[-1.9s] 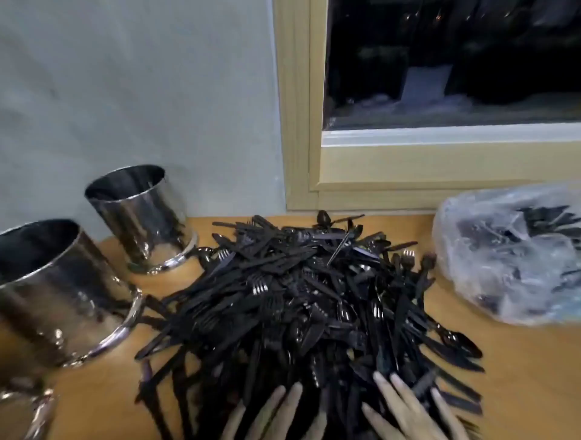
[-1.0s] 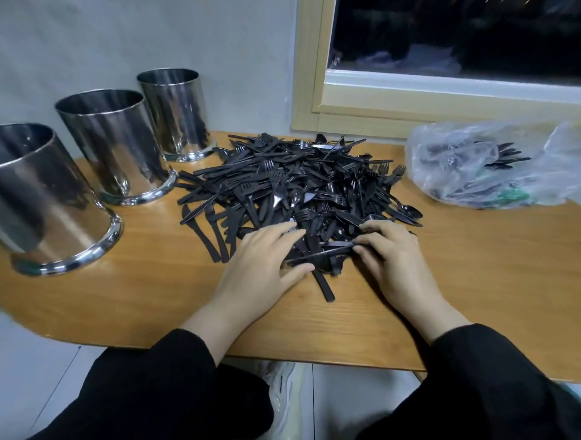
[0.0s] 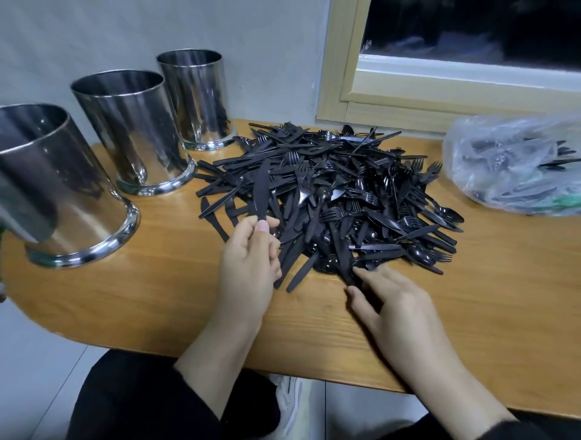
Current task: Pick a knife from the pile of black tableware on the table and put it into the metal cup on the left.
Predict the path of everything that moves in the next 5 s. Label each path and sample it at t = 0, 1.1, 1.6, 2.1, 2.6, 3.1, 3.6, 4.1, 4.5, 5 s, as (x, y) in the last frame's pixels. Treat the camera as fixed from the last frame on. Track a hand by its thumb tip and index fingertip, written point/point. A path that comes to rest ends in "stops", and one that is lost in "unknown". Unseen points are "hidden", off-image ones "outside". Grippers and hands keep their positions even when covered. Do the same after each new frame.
bunch of black plastic knives: (261, 201) (332, 191) (326, 194) (329, 194) (355, 200) (340, 202) (343, 199) (321, 212) (334, 225) (417, 241)
bunch of black plastic spoons: hidden hidden hidden hidden hidden hidden hidden (421, 292) (423, 301) (453, 214)
black plastic fork: hidden hidden hidden (417, 193) (381, 222) (385, 223) hidden hidden hidden hidden
left hand: (257, 223)/(279, 227) (348, 205)/(358, 220) (339, 212)/(351, 227) (341, 212)/(363, 219) (367, 216)/(383, 226) (352, 219)/(364, 231) (349, 213)/(369, 218) (342, 224)/(338, 254) (353, 238)/(333, 272) (417, 254)/(418, 276)
right hand: (353, 292)/(357, 272) (404, 229)/(407, 214) (399, 218)/(401, 219) (441, 144)/(433, 154) (395, 183)/(403, 197) (391, 193)/(407, 204) (388, 192)/(393, 215) (412, 263)/(405, 255) (422, 300)/(418, 294) (449, 215)/(461, 220)

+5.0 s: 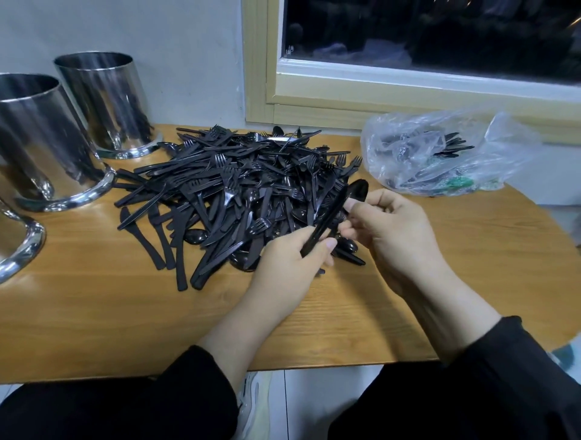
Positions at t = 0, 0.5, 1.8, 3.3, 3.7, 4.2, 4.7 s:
bunch of black plastic knives: (322, 227) (268, 210) (247, 214) (237, 215) (241, 217) (233, 214) (233, 217)
bunch of black plastic spoons: (350, 200) (299, 192) (295, 197) (262, 198) (274, 197) (251, 195) (250, 195)
left hand: (327, 239)/(330, 259) (280, 218)/(290, 238) (260, 223)/(274, 228) (251, 228)/(268, 228) (259, 230)/(273, 227) (255, 227)/(269, 238) (253, 229)/(270, 230)
right hand: (348, 201)/(358, 205) (344, 255)/(336, 229) (354, 180)/(344, 164) (317, 189)/(306, 215) (274, 208)/(273, 220) (282, 261)/(289, 256) (294, 234)/(299, 232)

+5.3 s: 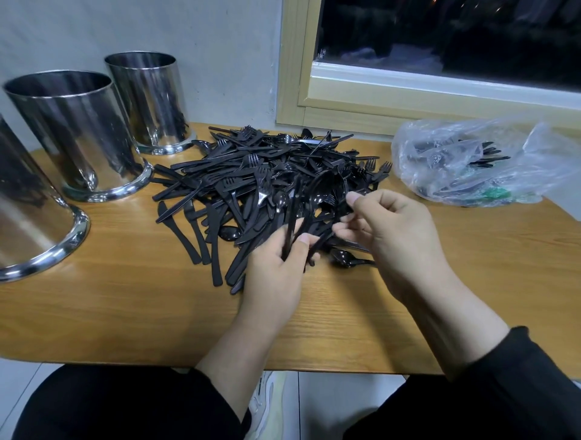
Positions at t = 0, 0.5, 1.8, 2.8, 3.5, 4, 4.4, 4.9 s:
bunch of black plastic knives: (291, 223) (296, 224) (357, 207) (296, 184) (298, 215) (302, 224) (238, 207) (186, 201)
bunch of black plastic spoons: (315, 201) (318, 202) (381, 201) (327, 164) (345, 216) (334, 220) (265, 195) (216, 184)
left hand: (303, 231)/(323, 230) (305, 236)/(309, 263) (371, 224)/(362, 248) (320, 202)/(327, 225) (317, 240)/(341, 242) (320, 242)/(327, 216) (251, 231)/(265, 237) (212, 222)/(222, 221)
right hand: (350, 195)/(356, 213) (351, 221)/(349, 226) (389, 185)/(393, 203) (455, 159)/(451, 158) (358, 196)/(357, 191) (347, 199)/(349, 192) (294, 171)/(289, 166) (276, 205)/(281, 188)

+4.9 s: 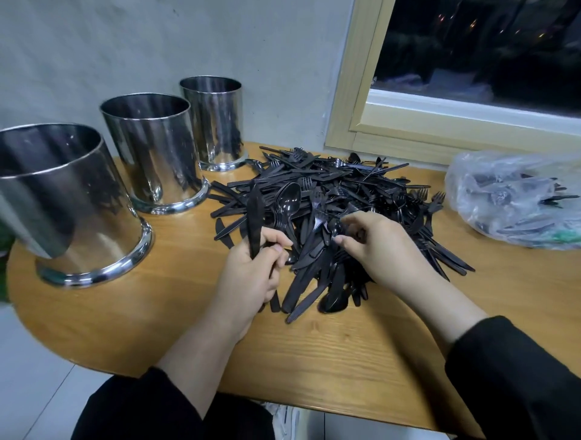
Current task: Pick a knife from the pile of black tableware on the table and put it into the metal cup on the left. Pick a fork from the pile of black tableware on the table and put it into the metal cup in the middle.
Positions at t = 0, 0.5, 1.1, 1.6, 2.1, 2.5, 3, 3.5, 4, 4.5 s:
bunch of black plastic knives: (255, 225) (256, 223) (257, 225) (285, 245) (283, 250) (276, 247) (266, 239) (180, 208) outside outside
bunch of black plastic spoons: (285, 210) (285, 211) (289, 211) (319, 234) (316, 239) (310, 228) (298, 216) (226, 180) (46, 55) (25, 169)
left hand: (275, 247)/(289, 248) (277, 245)/(275, 214) (280, 245)/(289, 257) (309, 261)/(323, 253) (306, 268)/(316, 274) (302, 263)/(309, 281) (295, 246)/(308, 221) (225, 213)/(242, 215) (7, 148)/(71, 163) outside
right hand: (336, 234)/(341, 216) (337, 226)/(341, 223) (360, 192)/(354, 198) (336, 216)/(340, 226) (352, 329)/(341, 312) (366, 279)/(365, 288) (324, 193)/(325, 213) (247, 155)/(251, 138) (89, 14)/(78, 6) (9, 98)/(34, 65)

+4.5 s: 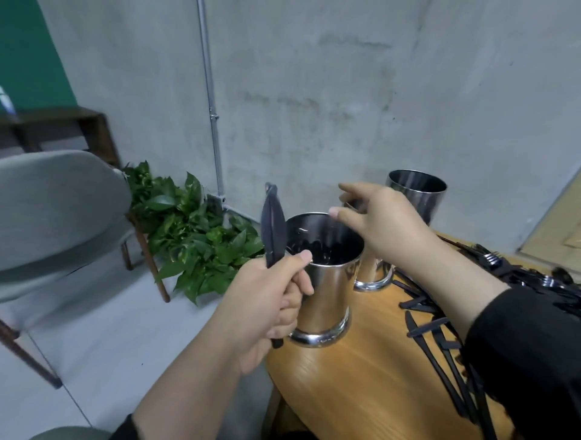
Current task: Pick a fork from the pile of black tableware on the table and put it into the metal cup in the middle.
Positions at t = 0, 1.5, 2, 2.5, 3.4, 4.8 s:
bunch of black plastic knives: hidden hidden (447, 359) (438, 371) (456, 335) (511, 392)
left hand: (306, 256)/(304, 293) (449, 348)/(429, 306) (405, 316)/(411, 312) (412, 329)/(423, 337) (438, 337)/(440, 377) (546, 428)/outside
right hand: (330, 208)/(339, 181) (457, 379)/(458, 359) (469, 382)/(481, 394) (459, 384)/(475, 386) (481, 373)/(477, 370) outside

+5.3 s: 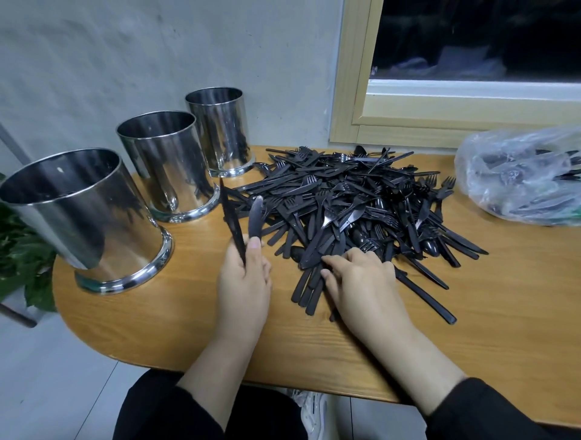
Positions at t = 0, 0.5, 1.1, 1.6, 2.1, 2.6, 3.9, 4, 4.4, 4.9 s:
bunch of black plastic knives: (236, 231) (268, 241) (292, 235) (248, 224) (265, 227) (273, 231) (265, 227) (269, 233) (233, 244) (248, 241)
black plastic knife: hidden hidden hidden hidden hidden hidden (383, 227) (355, 240) (259, 275) hidden
left hand: (255, 235)/(267, 249) (282, 243)/(291, 270) (308, 238)/(317, 252) (262, 224)/(270, 234) (281, 234)/(286, 244) (285, 239)/(287, 253) (281, 232)/(281, 258) (289, 238)/(298, 258) (251, 243)/(263, 260) (263, 247)/(275, 264)
right hand: (326, 266)/(325, 257) (335, 263)/(332, 265) (325, 265)/(331, 261) (319, 254)/(321, 247) (335, 255)/(335, 251) (334, 255)/(332, 250) (403, 245)/(391, 230) (384, 258)/(372, 238) (324, 280)/(336, 258) (325, 272)/(329, 262)

